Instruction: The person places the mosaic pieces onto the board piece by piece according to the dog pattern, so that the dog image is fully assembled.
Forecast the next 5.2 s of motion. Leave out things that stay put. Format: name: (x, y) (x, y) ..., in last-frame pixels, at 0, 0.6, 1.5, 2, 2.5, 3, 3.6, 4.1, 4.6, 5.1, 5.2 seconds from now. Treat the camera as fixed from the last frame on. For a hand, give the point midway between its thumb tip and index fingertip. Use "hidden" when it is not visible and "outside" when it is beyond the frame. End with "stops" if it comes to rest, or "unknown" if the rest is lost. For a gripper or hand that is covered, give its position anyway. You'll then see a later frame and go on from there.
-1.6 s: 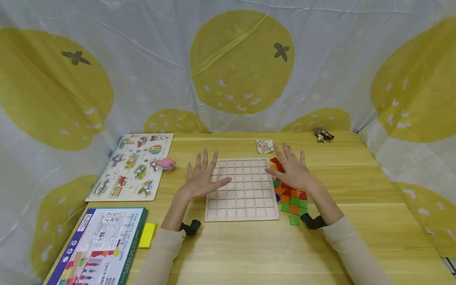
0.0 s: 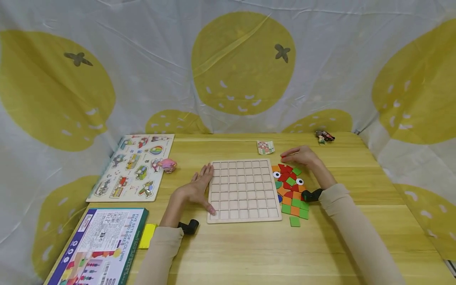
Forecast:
red quarter-circle tile: (284, 159) (287, 159) (291, 161) (290, 161) (266, 160) (238, 162) (240, 163) stops
right hand: (279, 157) (284, 160) (286, 160) (286, 162) (260, 161) (232, 165) (234, 166) (235, 165) (254, 160) (274, 164) (275, 162)

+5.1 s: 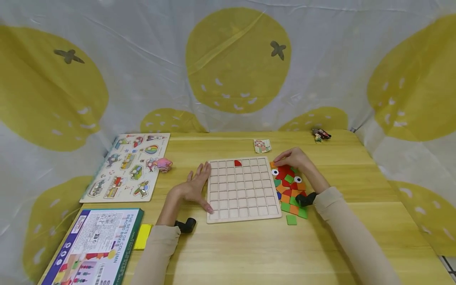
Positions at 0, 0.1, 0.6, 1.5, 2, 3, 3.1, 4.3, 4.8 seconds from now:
orange square tile: (274, 165) (274, 163) (277, 163) (230, 164) stops
red quarter-circle tile: hidden hidden hidden (287, 168) (287, 168) (290, 164) (291, 164) (293, 162) (260, 159)
right hand: (270, 162) (272, 160) (272, 164) (225, 164) (226, 163) (288, 164) (288, 163) (291, 162) (258, 160)

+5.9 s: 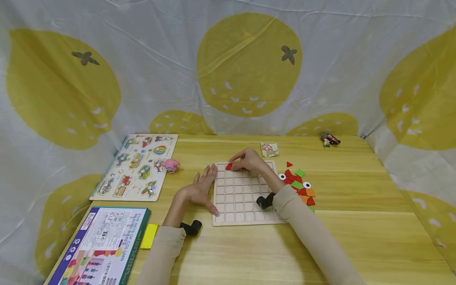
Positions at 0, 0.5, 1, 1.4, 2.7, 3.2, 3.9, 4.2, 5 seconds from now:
red quarter-circle tile: (289, 173) (289, 173) (287, 171) (288, 170) (287, 171) (233, 171) (221, 174) stops
right hand: (227, 165) (284, 170) (284, 168) (285, 169) (283, 171) (229, 173) (216, 174) (216, 174) (297, 171)

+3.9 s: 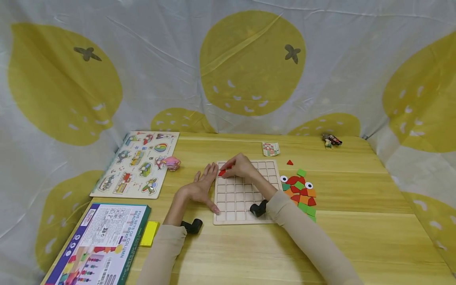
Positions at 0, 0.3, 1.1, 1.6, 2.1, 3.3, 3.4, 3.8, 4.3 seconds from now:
green square tile: (301, 173) (301, 173) (301, 172) (300, 170) (299, 167) (223, 181) stops
right hand: (217, 173) (217, 173) (299, 171) (296, 170) (295, 169) (218, 181) (218, 181) (217, 181) (258, 169)

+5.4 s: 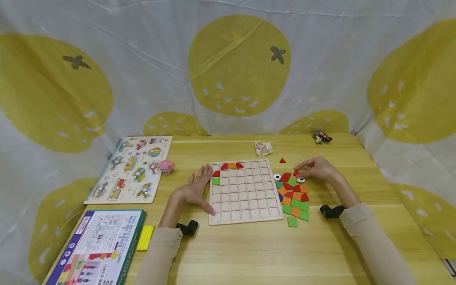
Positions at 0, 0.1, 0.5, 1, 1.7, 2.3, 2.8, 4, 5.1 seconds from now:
red quarter-circle tile: (296, 173) (298, 171) (299, 172) (298, 171) (295, 170) (218, 188) stops
right hand: (292, 173) (293, 172) (297, 172) (293, 172) (290, 171) (212, 190) (209, 190) (283, 173) (274, 176)

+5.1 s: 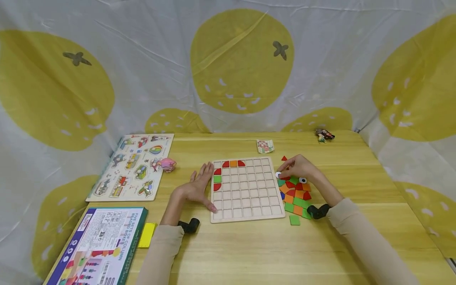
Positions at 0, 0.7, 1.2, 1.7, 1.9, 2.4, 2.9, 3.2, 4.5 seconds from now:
round white eye tile: (279, 174) (279, 174) (280, 169) (228, 172) stops
red quarter-circle tile: hidden hidden hidden (291, 169) (291, 169) (291, 169) (291, 169) (290, 168) (226, 178)
right hand: (276, 174) (275, 173) (275, 169) (223, 173) (220, 172) (222, 170) (287, 165) (287, 169) (223, 180)

